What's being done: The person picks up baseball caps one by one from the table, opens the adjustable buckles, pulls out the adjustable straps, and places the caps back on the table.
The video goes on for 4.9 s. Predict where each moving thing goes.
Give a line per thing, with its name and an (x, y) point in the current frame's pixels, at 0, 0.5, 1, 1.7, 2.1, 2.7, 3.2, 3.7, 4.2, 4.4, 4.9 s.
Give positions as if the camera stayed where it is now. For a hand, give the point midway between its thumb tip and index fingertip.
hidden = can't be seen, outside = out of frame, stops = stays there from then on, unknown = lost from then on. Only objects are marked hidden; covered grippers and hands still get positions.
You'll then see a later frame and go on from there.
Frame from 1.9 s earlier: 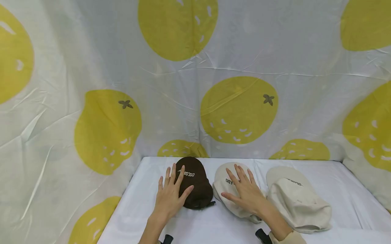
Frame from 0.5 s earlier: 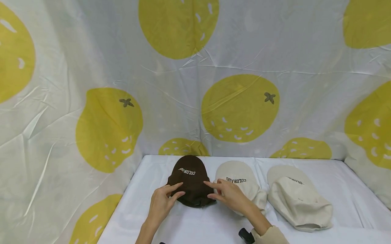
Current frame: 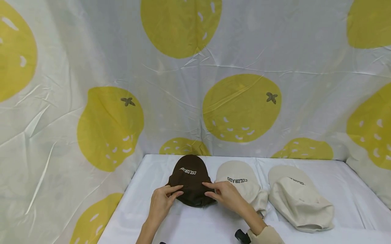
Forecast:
dark brown baseball cap: (191, 182) (191, 181) (191, 182) (193, 184) (196, 189) (198, 200) (199, 203) (201, 201) (205, 196) stops
left hand: (179, 191) (179, 190) (179, 191) (181, 188) (182, 187) (183, 187) (183, 187) (185, 186) (199, 196) (201, 198) (206, 197)
right hand: (200, 189) (198, 189) (199, 190) (201, 190) (204, 188) (210, 190) (213, 190) (214, 186) (216, 182) stops

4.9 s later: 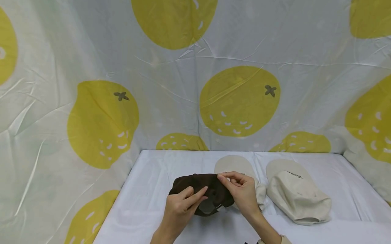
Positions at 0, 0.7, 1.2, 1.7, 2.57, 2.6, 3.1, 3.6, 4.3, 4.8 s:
dark brown baseball cap: (202, 192) (202, 192) (202, 189) (201, 182) (195, 174) stops
left hand: (204, 194) (200, 190) (198, 182) (195, 174) (186, 165) stops

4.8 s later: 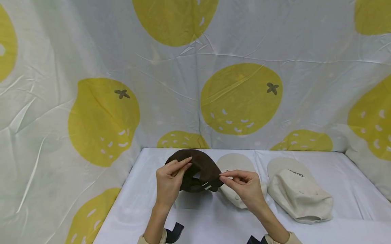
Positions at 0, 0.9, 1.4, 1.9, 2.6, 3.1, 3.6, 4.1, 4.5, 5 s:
left hand: (188, 163) (182, 161) (183, 162) (184, 161) (183, 161) (185, 163) (203, 174) (206, 175) (207, 176) (208, 180)
right hand: (218, 179) (217, 181) (216, 182) (216, 182) (214, 184) (216, 183) (215, 183) (214, 184) stops

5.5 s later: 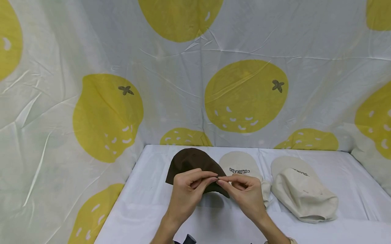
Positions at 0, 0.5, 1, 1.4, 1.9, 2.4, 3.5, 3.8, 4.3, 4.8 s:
left hand: (213, 180) (212, 180) (212, 180) (212, 180) (212, 179) (211, 179) (206, 177) (205, 177) (200, 173) (197, 172)

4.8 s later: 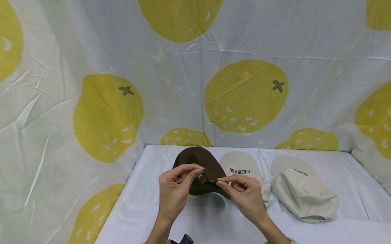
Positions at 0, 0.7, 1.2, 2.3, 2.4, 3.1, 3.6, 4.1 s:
left hand: (198, 172) (184, 167) stops

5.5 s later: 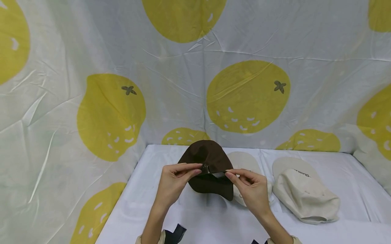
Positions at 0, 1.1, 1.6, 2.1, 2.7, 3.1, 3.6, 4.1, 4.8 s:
left hand: (197, 170) (198, 170) (196, 168) (197, 168) (197, 169) (197, 169) (200, 170) (206, 168) (206, 167)
right hand: (224, 175) (222, 176) (222, 178) (220, 178) (216, 176) (214, 175) (217, 172) (222, 168) (222, 169)

